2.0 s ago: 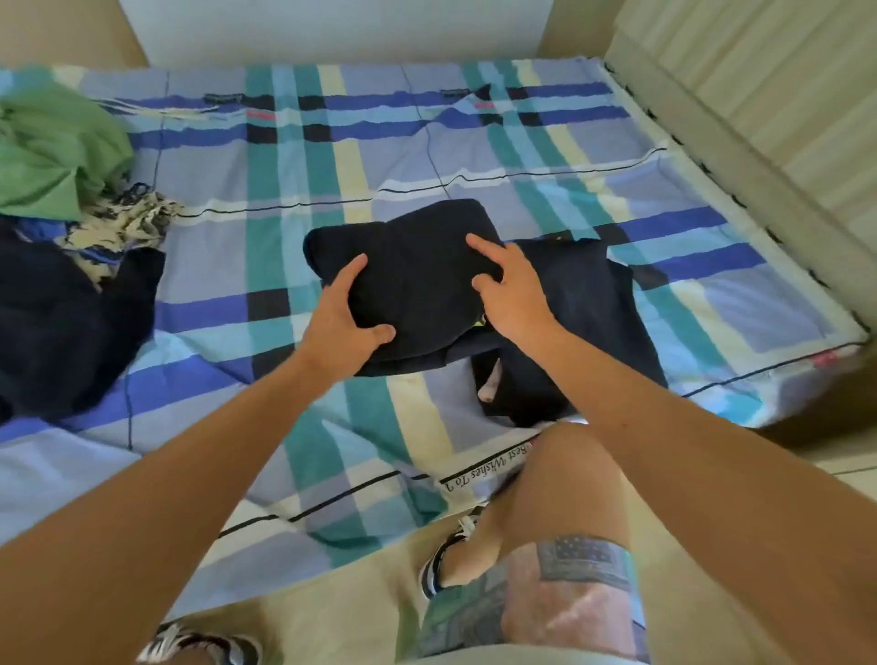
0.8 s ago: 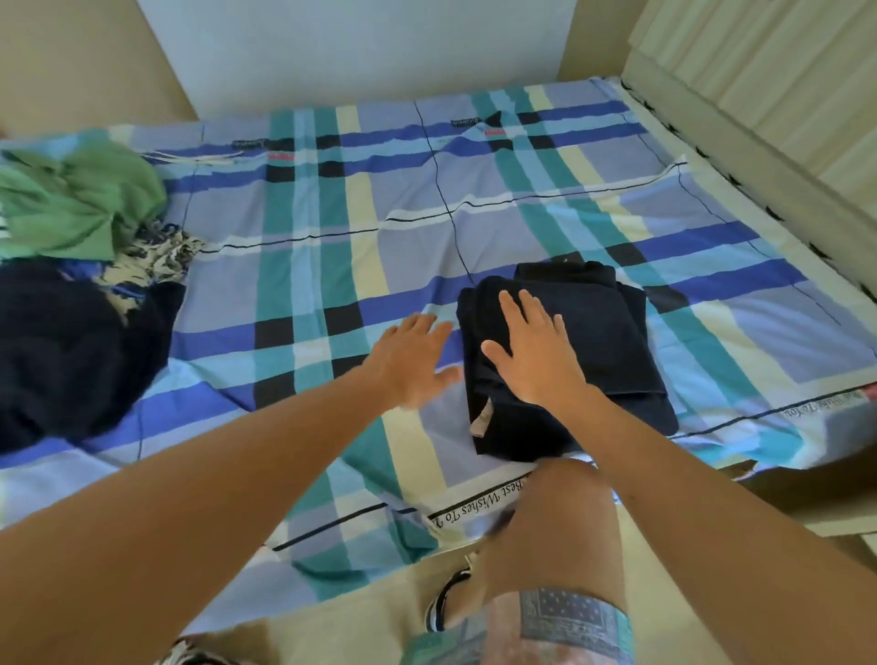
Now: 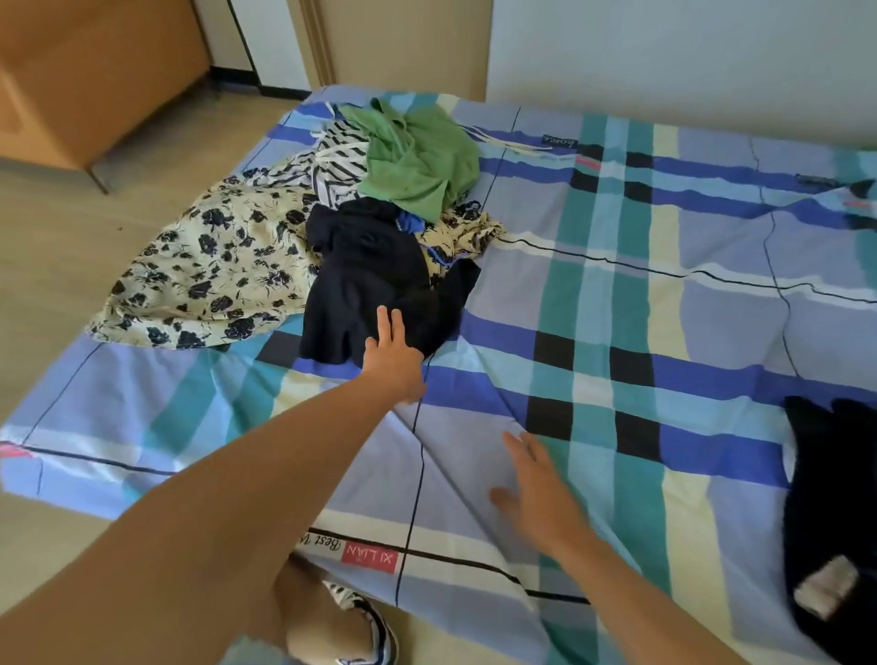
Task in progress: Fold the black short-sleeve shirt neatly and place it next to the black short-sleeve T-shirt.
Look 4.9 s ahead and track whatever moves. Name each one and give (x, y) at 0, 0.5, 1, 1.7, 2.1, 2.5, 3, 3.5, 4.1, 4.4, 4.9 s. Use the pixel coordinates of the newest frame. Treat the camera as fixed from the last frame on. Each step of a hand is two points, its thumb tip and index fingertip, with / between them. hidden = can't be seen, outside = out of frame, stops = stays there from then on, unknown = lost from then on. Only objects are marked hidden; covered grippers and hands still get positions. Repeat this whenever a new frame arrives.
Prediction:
black shirt with white-trimmed collar: (377, 281) (426, 320) (501, 476) (574, 402) (639, 339) (601, 340) (562, 224) (629, 344) (605, 328) (590, 305) (548, 344)
left hand: (421, 382)/(414, 366) (468, 360)/(433, 359) (480, 469)/(512, 480) (642, 404)/(632, 327) (767, 286)/(812, 240) outside/(830, 107) outside unknown
right hand: (490, 485)/(507, 428) (529, 403)/(504, 408) (515, 536)/(524, 496) (836, 473)/(733, 412) outside outside (834, 307)/outside outside outside outside (676, 380)/(684, 195)

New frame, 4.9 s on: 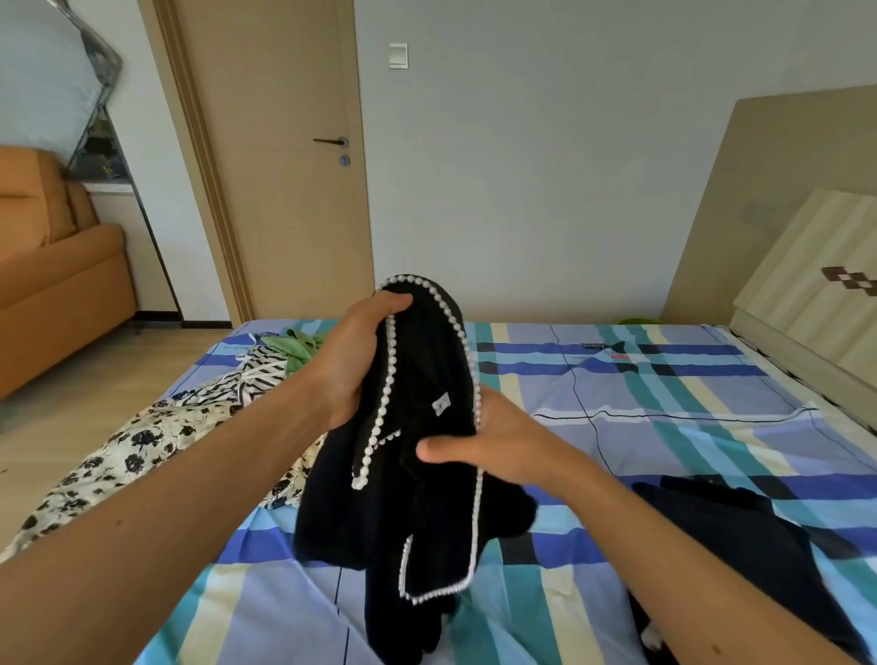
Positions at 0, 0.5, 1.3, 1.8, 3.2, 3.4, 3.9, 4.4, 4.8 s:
black shirt with white-trimmed collar: (411, 473) (404, 480) (422, 520) (426, 531) (435, 549) (435, 522) (445, 453) (417, 500) (415, 549)
left hand: (410, 301)/(437, 322) (309, 353)/(321, 349) (362, 449)/(375, 429) (330, 399)/(345, 380) (321, 431)/(329, 419) (311, 364)/(319, 352) (254, 191)/(240, 207) (341, 332)/(326, 332) (354, 545)/(332, 515)
right hand: (413, 453)/(417, 391) (559, 367)/(544, 377) (558, 391)/(553, 417) (547, 400)/(544, 414) (559, 415)/(546, 410) (571, 366)/(556, 360) (686, 177)/(668, 167) (507, 325)/(508, 322) (484, 531)/(509, 501)

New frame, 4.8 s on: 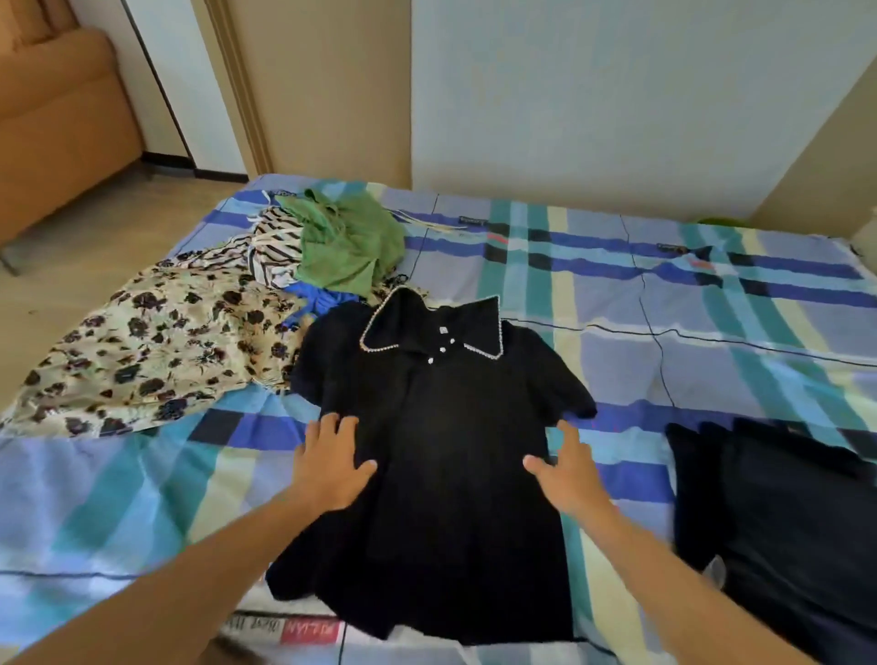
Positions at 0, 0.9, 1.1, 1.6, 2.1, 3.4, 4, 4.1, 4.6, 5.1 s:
black shirt with white-trimmed collar: (441, 466) (431, 487) (430, 497) (439, 472) (428, 446) (430, 463) (424, 457) (426, 458) (420, 461) (439, 457)
left hand: (373, 455)/(350, 418) (250, 547)/(267, 537) (277, 553)/(272, 528) (444, 484)/(433, 437) (530, 443)/(522, 399) (328, 362)/(299, 362) (313, 335)/(298, 339) (323, 363)/(311, 365) (310, 336)/(297, 333) (390, 392)/(392, 375)
right hand: (524, 462)/(558, 429) (610, 596)/(618, 556) (587, 574)/(613, 531) (558, 441)/(587, 444) (562, 395)/(574, 405) (484, 423)/(486, 382) (486, 429)/(488, 383) (486, 429)/(488, 384) (485, 429)/(488, 384) (480, 418)/(485, 381)

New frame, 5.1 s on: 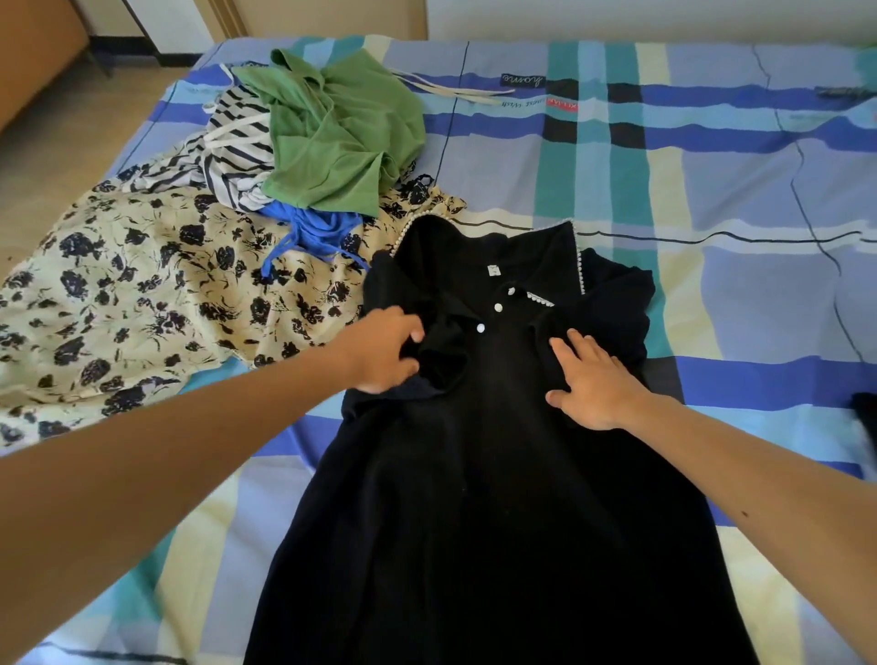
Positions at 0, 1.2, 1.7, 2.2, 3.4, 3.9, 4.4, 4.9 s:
black shirt with white-trimmed collar: (493, 452) (502, 446) (508, 515) (501, 640) (500, 630) (475, 642) outside (323, 655)
left hand: (417, 365)/(418, 337) (438, 332)/(437, 274) (427, 351)/(414, 330) outside outside/(523, 609) outside/(537, 644) (312, 597)/(379, 576) (212, 615)/(225, 514)
right hand: (550, 389)/(555, 332) (569, 342)/(560, 268) (599, 369)/(608, 347) outside outside/(759, 602) outside/(655, 627) outside/(372, 536) outside/(387, 598)

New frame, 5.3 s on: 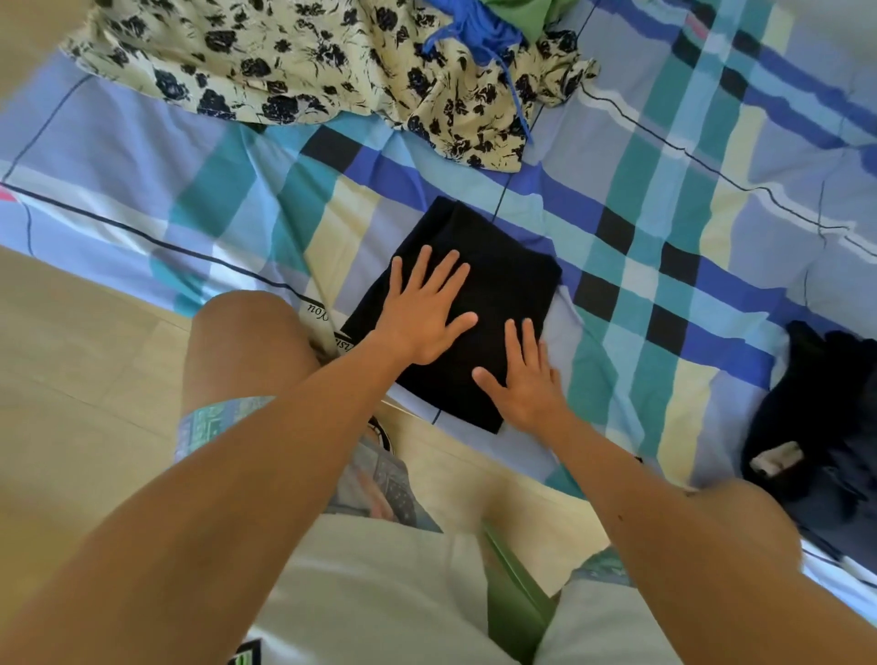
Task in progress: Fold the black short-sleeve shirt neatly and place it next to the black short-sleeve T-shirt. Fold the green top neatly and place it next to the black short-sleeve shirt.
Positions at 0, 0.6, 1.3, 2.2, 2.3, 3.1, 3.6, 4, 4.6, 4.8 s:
black shirt with white-trimmed collar: (459, 313) (467, 316) (724, 315) (766, 408) (769, 403) (823, 411) stops
green top: (528, 14) (528, 14) (528, 14) (528, 14) (528, 14) (528, 14) (528, 14) (528, 14) outside outside
left hand: (473, 313)/(464, 263) (463, 338)/(429, 251) (868, 392)/(849, 280) outside outside (572, 298)/(565, 245) (491, 219)/(474, 195) (436, 105)/(426, 121) (448, 112)/(434, 135) (445, 113)/(438, 142)
right hand: (474, 368)/(510, 323) (486, 357)/(519, 310) (868, 403)/outside outside outside (651, 342)/(688, 292) (518, 234)/(530, 187) (465, 130)/(468, 76) (455, 43)/(479, 8) (462, 33)/(466, 31)

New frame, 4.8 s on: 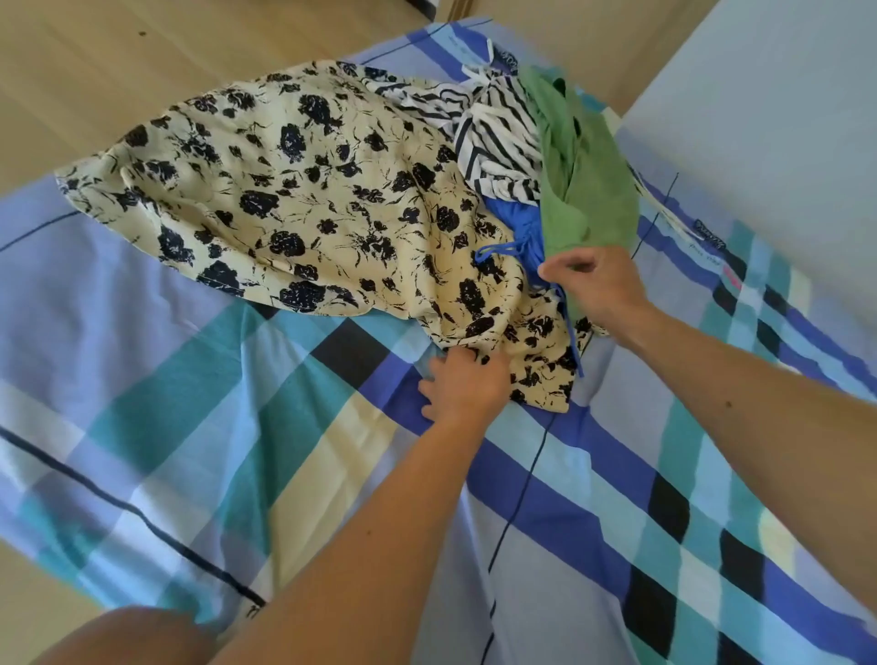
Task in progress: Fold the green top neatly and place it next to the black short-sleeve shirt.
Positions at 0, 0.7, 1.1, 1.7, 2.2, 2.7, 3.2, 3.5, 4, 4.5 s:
green top: (582, 178) (549, 442) (538, 503) (534, 506) (534, 526) (533, 543) (548, 592) (555, 588) (581, 641) (608, 605)
left hand: (499, 348)/(480, 366) outside outside outside outside outside outside outside/(488, 597) outside outside
right hand: (534, 270)/(538, 266) outside outside outside outside outside outside outside outside outside

